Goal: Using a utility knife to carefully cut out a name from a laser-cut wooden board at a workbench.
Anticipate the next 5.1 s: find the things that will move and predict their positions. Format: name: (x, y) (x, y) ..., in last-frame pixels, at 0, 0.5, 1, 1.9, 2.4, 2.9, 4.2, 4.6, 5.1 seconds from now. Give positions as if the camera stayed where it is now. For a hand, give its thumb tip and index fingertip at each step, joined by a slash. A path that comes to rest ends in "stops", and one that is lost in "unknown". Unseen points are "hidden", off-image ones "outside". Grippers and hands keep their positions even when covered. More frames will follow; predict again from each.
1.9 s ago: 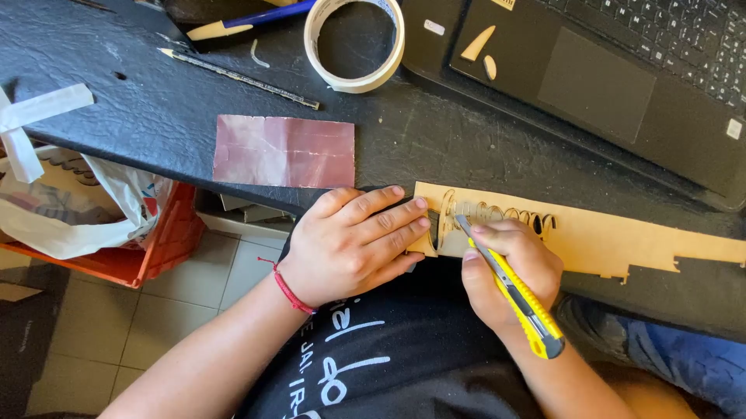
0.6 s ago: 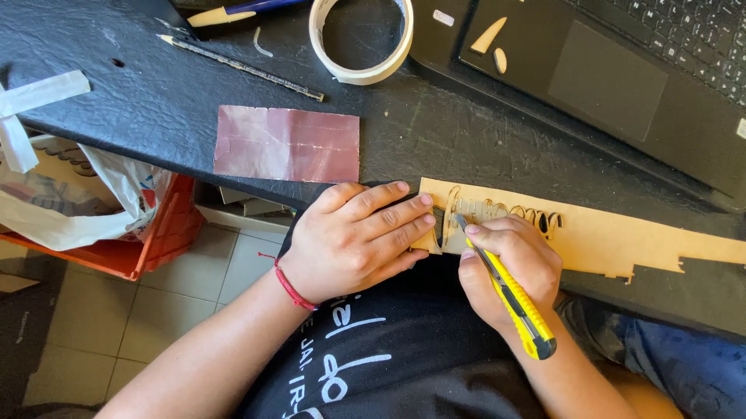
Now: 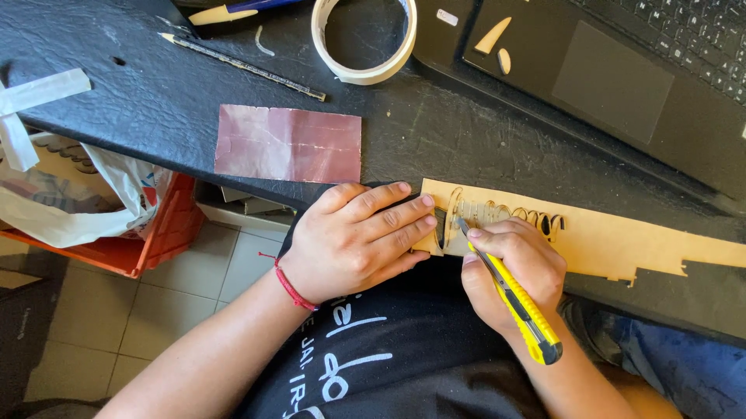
yellow utility knife: (514, 294) (520, 298) (529, 295) (501, 296) (501, 303) (500, 308) (508, 320) (553, 295) (553, 261)
laser-cut wooden name board: (583, 240) (581, 241) (587, 240) (600, 254) (588, 252) (586, 250) (585, 250) (589, 247) (588, 237)
right hand: (471, 248)/(472, 241) (473, 251)/(473, 244) (477, 250)/(478, 244) (467, 251)/(468, 235) (465, 252)/(464, 241) (465, 259)/(466, 250) (467, 268)/(466, 264) (500, 264)/(503, 241) (491, 252)/(478, 242)

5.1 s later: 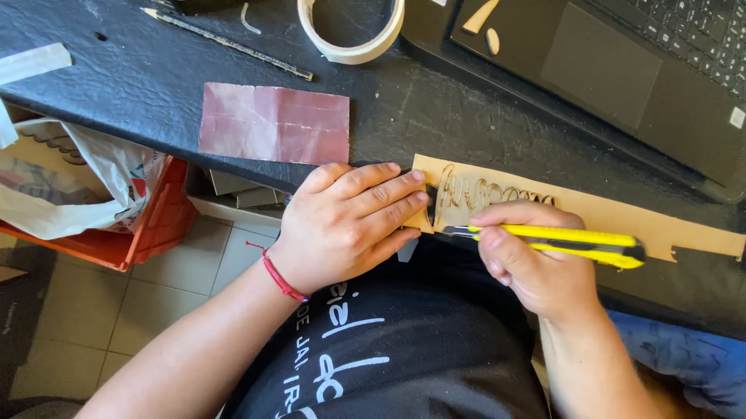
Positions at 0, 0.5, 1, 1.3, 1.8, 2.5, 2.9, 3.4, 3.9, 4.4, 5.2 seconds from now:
yellow utility knife: (548, 241) (563, 246) (544, 254) (535, 258) (535, 258) (537, 256) (538, 251) (539, 245) (536, 244) (588, 219) (525, 256)
laser-cut wooden name board: (583, 214) (592, 217) (570, 215) (562, 210) (557, 204) (552, 202) (554, 203) (557, 203) (560, 206) (600, 206) (605, 223)
left hand: (422, 228)/(426, 192) (419, 224)/(425, 213) (419, 225)/(425, 211) (419, 225)/(425, 211) (418, 222)/(426, 208) (417, 218)/(422, 207) (415, 221)/(424, 208) (416, 221)/(424, 208) (416, 223)/(423, 211) (418, 224)/(448, 219) (421, 238)/(417, 205)
right hand: (486, 233)/(473, 224) (494, 232)/(488, 209) (469, 234)/(464, 233) (464, 235)/(463, 230) (464, 237)/(461, 229) (465, 231)/(464, 231) (466, 231)/(465, 231) (469, 228)/(466, 230) (466, 227)/(465, 231) (561, 211)/(523, 203) (469, 229)/(473, 207)

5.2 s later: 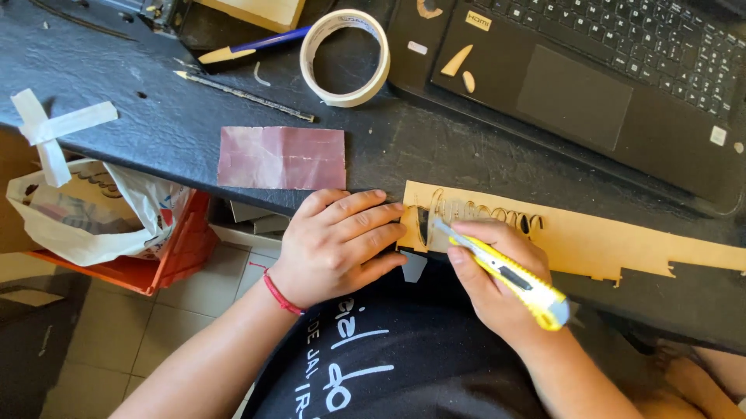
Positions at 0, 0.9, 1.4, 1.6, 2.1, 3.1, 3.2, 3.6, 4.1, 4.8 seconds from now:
yellow utility knife: (505, 271) (472, 267) (470, 266) (470, 267) (468, 269) (469, 272) (471, 273) (471, 274) (471, 280) (466, 271)
laser-cut wooden name board: (571, 239) (543, 232) (538, 231) (537, 231) (533, 232) (531, 231) (530, 230) (531, 230) stops
right hand: (453, 248)/(456, 227) (433, 223)/(434, 221) (430, 221)/(431, 219) (431, 221)/(433, 219) (430, 222)/(432, 222) (433, 224)/(433, 227) (434, 224)/(435, 227) (433, 226)/(435, 228) (433, 232)/(435, 234) (429, 227)/(433, 223)

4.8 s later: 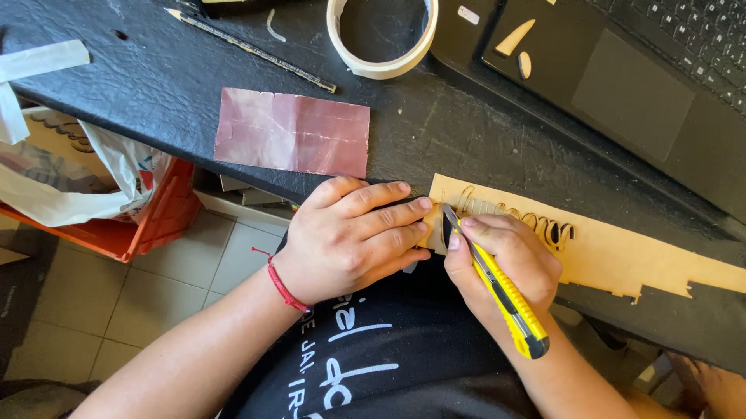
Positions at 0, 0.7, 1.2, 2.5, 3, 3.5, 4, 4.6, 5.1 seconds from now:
yellow utility knife: (498, 285) (508, 261) (502, 266) (501, 277) stops
laser-cut wooden name board: (592, 251) (591, 250) (585, 249) (580, 246) stops
right hand: (459, 230)/(465, 227) (464, 211)/(468, 204) (462, 212)/(466, 206) (463, 215)/(465, 218) stops

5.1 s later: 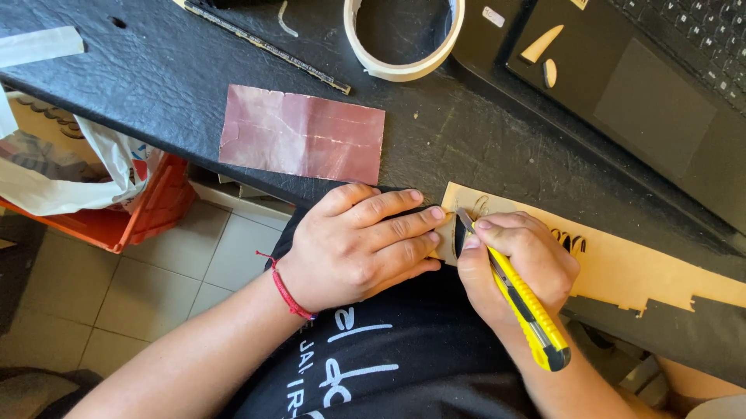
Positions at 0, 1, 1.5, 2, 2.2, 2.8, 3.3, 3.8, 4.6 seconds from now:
yellow utility knife: (518, 293) (528, 290) (524, 282) (517, 286) (516, 288) (521, 292) (523, 294) (532, 291) (518, 298)
right hand: (477, 229)/(482, 233) (483, 228)/(489, 227) (478, 220)/(484, 216) (479, 222)/(483, 225) (477, 224)/(484, 228) (482, 228)/(483, 234) (484, 230)/(484, 235) (480, 231)/(485, 231) (480, 232)/(484, 238)

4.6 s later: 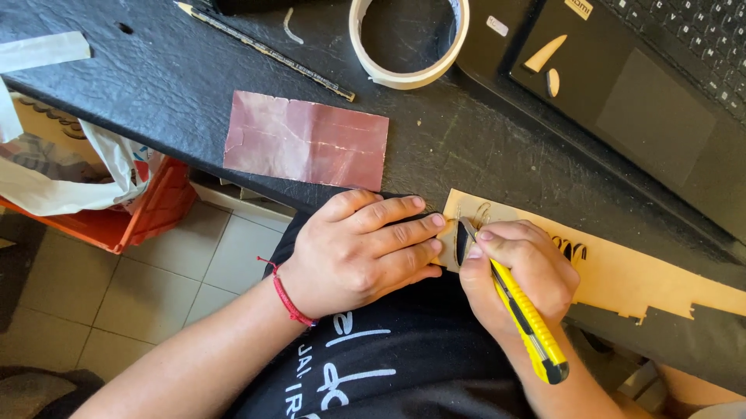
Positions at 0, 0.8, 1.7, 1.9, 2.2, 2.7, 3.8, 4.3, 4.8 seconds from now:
yellow utility knife: (520, 306) (539, 303) (571, 261) (632, 278) (633, 304) outside (705, 335) outside outside
laser-cut wooden name board: (604, 274) (610, 276) (630, 279) (660, 291) (664, 304) (664, 303) (671, 265) (693, 275) outside
left hand: (445, 267)/(436, 249) (446, 268)/(437, 248) (447, 270)/(447, 244) (453, 281)/(455, 237) (469, 287)/(471, 218) (461, 282)/(479, 235) (493, 201)/(505, 181) (511, 204)/(517, 185) (566, 255)/(568, 193)
right hand: (482, 240)/(486, 246) (485, 238)/(485, 243) (504, 216)/(499, 195) (559, 232)/(556, 206) (547, 241)/(540, 224) (743, 310)/outside (693, 346)/(704, 349) (662, 346)/(671, 334) outside/(743, 328)

